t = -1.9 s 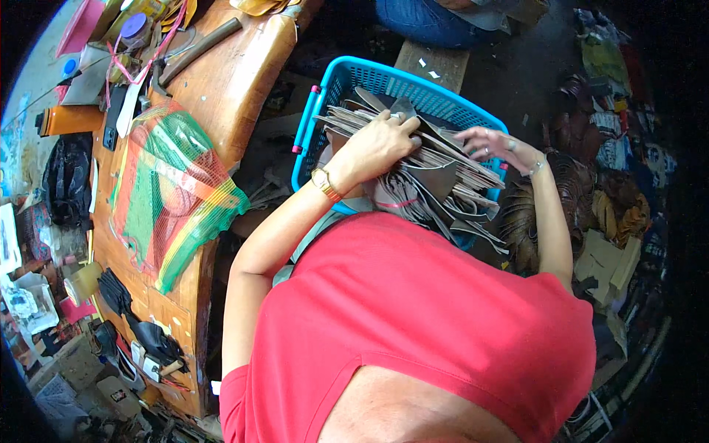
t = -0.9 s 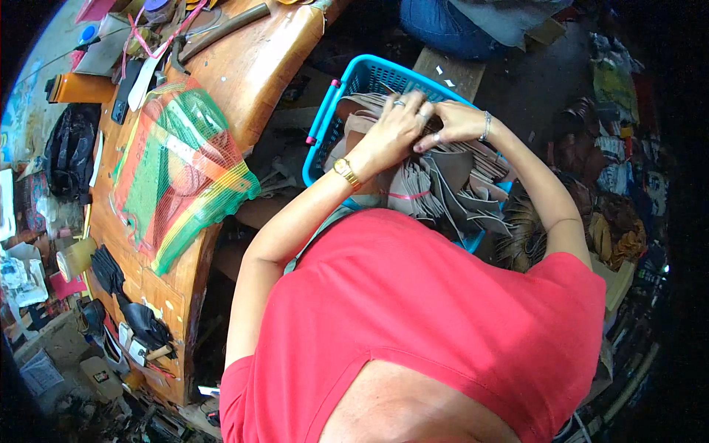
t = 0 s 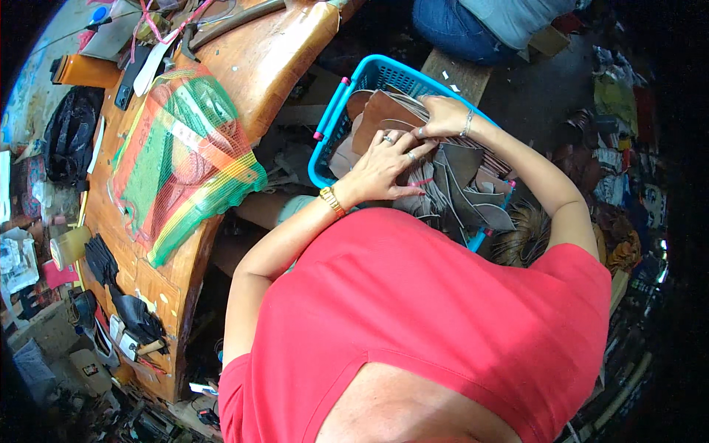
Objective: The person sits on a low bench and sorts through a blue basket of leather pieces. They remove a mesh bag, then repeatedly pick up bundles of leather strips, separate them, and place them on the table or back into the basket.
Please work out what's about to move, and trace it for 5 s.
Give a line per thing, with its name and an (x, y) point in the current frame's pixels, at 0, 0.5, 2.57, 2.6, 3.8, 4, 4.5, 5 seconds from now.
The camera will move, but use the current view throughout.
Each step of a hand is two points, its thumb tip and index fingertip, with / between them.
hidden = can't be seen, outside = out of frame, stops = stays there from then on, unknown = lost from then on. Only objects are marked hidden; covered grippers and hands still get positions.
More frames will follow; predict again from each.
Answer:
stack of large brown leather panels: (410, 122) (405, 119) (133, 280) (133, 280) (138, 254) stops
grey leather bundle tied with pink string: (427, 186) (424, 190) (414, 163) (414, 163) (414, 163) (414, 163) (412, 163) (405, 179)
left hand: (423, 190)/(437, 145) (417, 191)/(433, 162) (119, 307)/(111, 285) (116, 305)/(111, 284) (114, 270)/(121, 265) (92, 286)/(94, 278) (366, 156)/(368, 113) (428, 159)/(416, 152)
right hand: (415, 133)/(424, 107) (414, 137)/(418, 97) (75, 247)/(78, 226) (75, 249)/(79, 226) (429, 144)/(446, 125) (423, 134)/(438, 121) (413, 156)/(430, 126) (399, 192)/(414, 169)

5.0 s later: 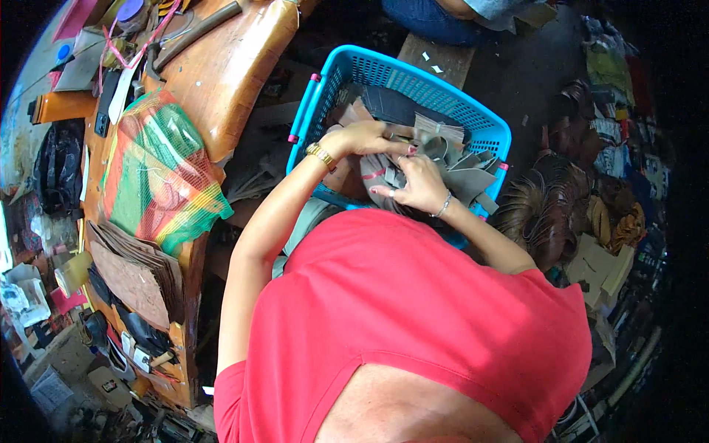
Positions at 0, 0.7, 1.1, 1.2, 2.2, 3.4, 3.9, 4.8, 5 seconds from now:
small tied bundle of short leather strips: (439, 133) (425, 126) (425, 132) (425, 135) (428, 135) (407, 63) (188, 97) (121, 197) (121, 197)
grey leather bundle tied with pink string: (382, 177) (389, 190) (389, 190) (388, 187) (380, 188) (383, 189) (372, 190) stops
bundle of rounded tan leather pieces: (339, 168) (335, 146) (336, 145) hidden hidden hidden hidden hidden hidden
left hand: (408, 152)/(396, 144) (392, 180)/(377, 165) (389, 181)/(384, 154) (383, 177)/(384, 156) (388, 173)/(385, 150) (385, 174)/(385, 151) (349, 181)/(352, 150) (168, 252)/(144, 237) (193, 221)/(175, 202)
right hand: (378, 191)/(394, 163) (421, 135)/(420, 116) (420, 146)/(423, 121) (419, 150)/(421, 124) (422, 140)/(428, 125) (407, 48)/(408, 26) (141, 66)/(130, 41) (89, 196)/(82, 176) (221, 53)/(213, 48)

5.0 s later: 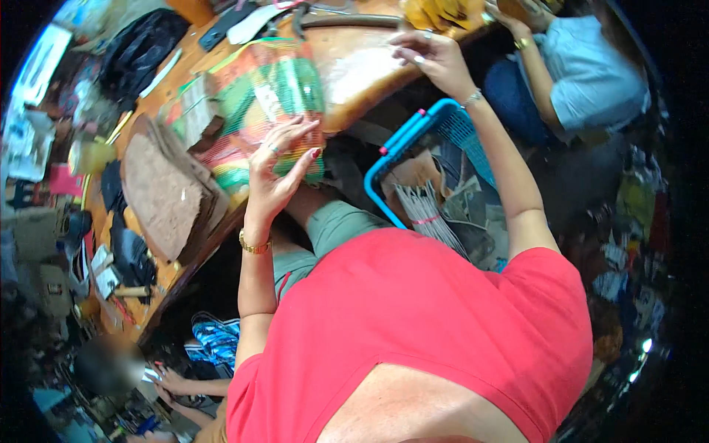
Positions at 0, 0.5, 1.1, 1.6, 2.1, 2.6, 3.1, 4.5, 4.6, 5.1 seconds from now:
bunch of long brown leather straps: (440, 183) (440, 183) (440, 183) (440, 183) (440, 183) (440, 183) (440, 183) (422, 164) (422, 163) (444, 159)
left hand: (316, 153)/(314, 126) (432, 177)/(440, 158) (429, 177)/(431, 163) (426, 179)/(427, 169) (426, 179)/(426, 169) (427, 180)/(424, 169) (427, 183)/(427, 165) (414, 214)/(411, 186) (412, 214)/(411, 184) (416, 220)/(426, 185)
right hand: (400, 51)/(393, 44) (446, 168)/(445, 146) (460, 153)/(454, 134) (442, 166)/(441, 142) (453, 168)/(450, 146) (454, 165)/(460, 155) (462, 166)/(466, 153) (426, 179)/(432, 179) (426, 180)/(431, 179) (443, 173)/(445, 172)

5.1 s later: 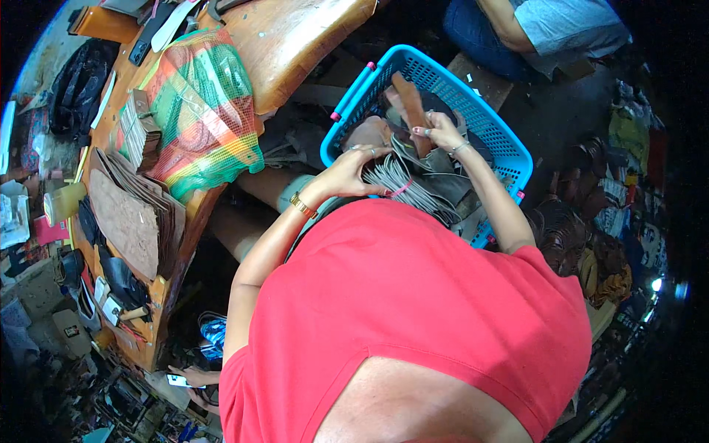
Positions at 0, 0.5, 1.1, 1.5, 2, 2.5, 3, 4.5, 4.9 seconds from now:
bunch of long brown leather straps: (413, 113) (406, 103) (393, 104) (391, 107) (393, 106) (443, 92) (468, 54) (576, 152) (504, 80)
grey leather bundle tied with pink string: (408, 187) (406, 186) (407, 187) (408, 187) (408, 187) (412, 186) (414, 187) (439, 111) (413, 107)
left hand: (385, 192)/(391, 150) (382, 195)/(390, 150) (384, 194)/(390, 149) (384, 194)/(390, 150) (382, 193)/(390, 147) (382, 185)/(400, 155) (384, 186)/(402, 158) (416, 92)/(419, 60) (474, 168)/(481, 92)
right hand: (413, 130)/(416, 128) (414, 127)/(411, 116) (388, 120)/(389, 116) (385, 129)/(387, 122) (390, 123)/(390, 112) (429, 90)/(431, 75) (457, 36)/(456, 14) (615, 135)/(620, 98) (483, 74)/(486, 37)

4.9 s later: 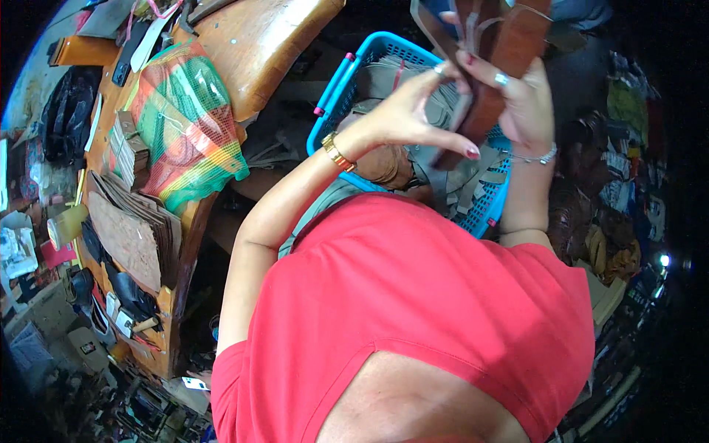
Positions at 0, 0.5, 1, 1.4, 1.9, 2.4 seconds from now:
bunch of long brown leather straps: (490, 64) (290, 96) (137, 271) (136, 315) (138, 340) (139, 341)
bundle of rounded tan leather pieces: (381, 162) (381, 162) (364, 149) (371, 150) (367, 151) (401, 136)
left hand: (466, 159)/(469, 77) (342, 95)/(365, 87) (168, 282)/(190, 245) (156, 323)/(163, 297) (148, 342)/(150, 325) (141, 341)/(139, 323)
right hand: (467, 58)/(469, 18) (423, 63)/(404, 62) (362, 161)/(393, 129) (370, 152)/(398, 142) (366, 162)/(378, 132) (424, 142)/(411, 113)

